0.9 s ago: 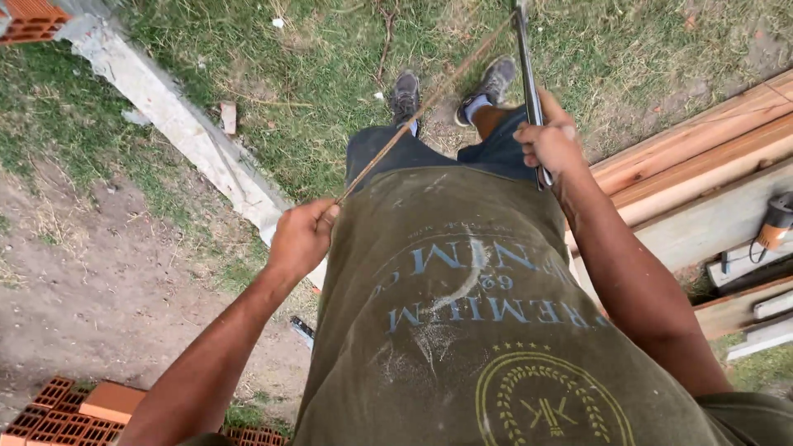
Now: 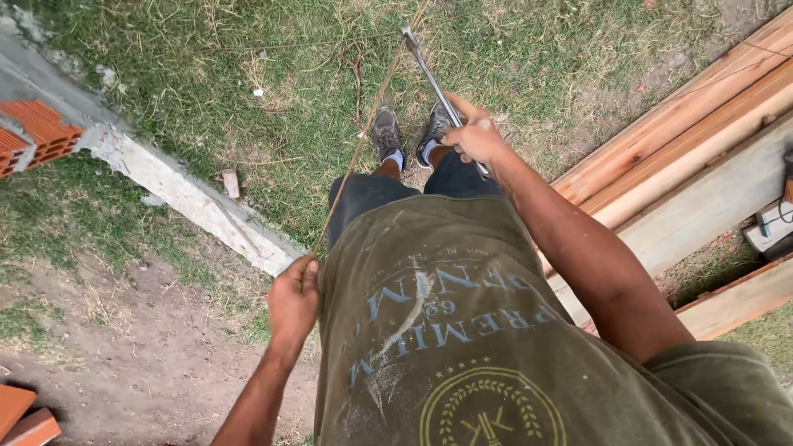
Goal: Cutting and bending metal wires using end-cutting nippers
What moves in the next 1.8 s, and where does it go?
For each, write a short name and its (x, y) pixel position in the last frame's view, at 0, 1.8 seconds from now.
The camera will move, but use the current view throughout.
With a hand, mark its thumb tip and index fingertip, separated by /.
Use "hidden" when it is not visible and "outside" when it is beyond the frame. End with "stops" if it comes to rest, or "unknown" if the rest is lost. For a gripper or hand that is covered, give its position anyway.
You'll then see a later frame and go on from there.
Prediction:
long steel end-cutting nippers: (444, 99) (512, 139)
long rusty wire strands: (365, 134) (365, 189)
left hand: (313, 266)/(316, 257) (263, 299)/(268, 298)
right hand: (448, 144)/(447, 91) (528, 175)/(506, 133)

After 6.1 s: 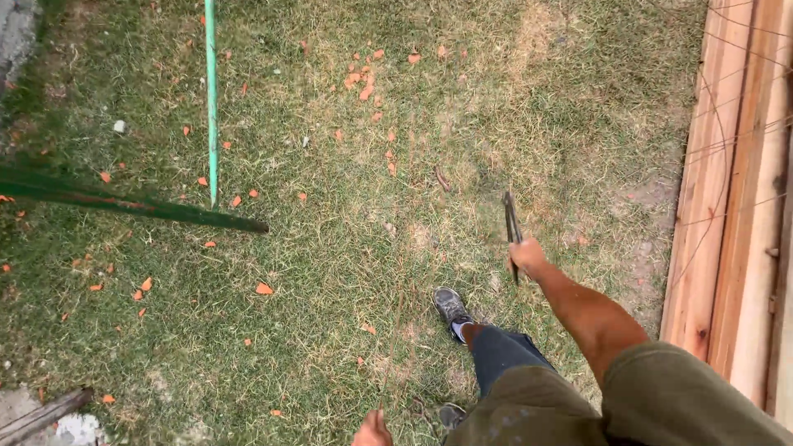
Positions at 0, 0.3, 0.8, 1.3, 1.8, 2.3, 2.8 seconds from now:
long steel end-cutting nippers: (513, 235) (600, 333) outside outside outside outside outside
long rusty wire strands: (396, 266) (406, 262) (422, 334) (453, 419) hidden hidden hidden
left hand: (379, 412)/(383, 418) (395, 411)/(396, 417) outside/(435, 436) outside outside outside outside
right hand: (513, 247)/(517, 246) (602, 344)/(601, 343) outside outside outside outside outside

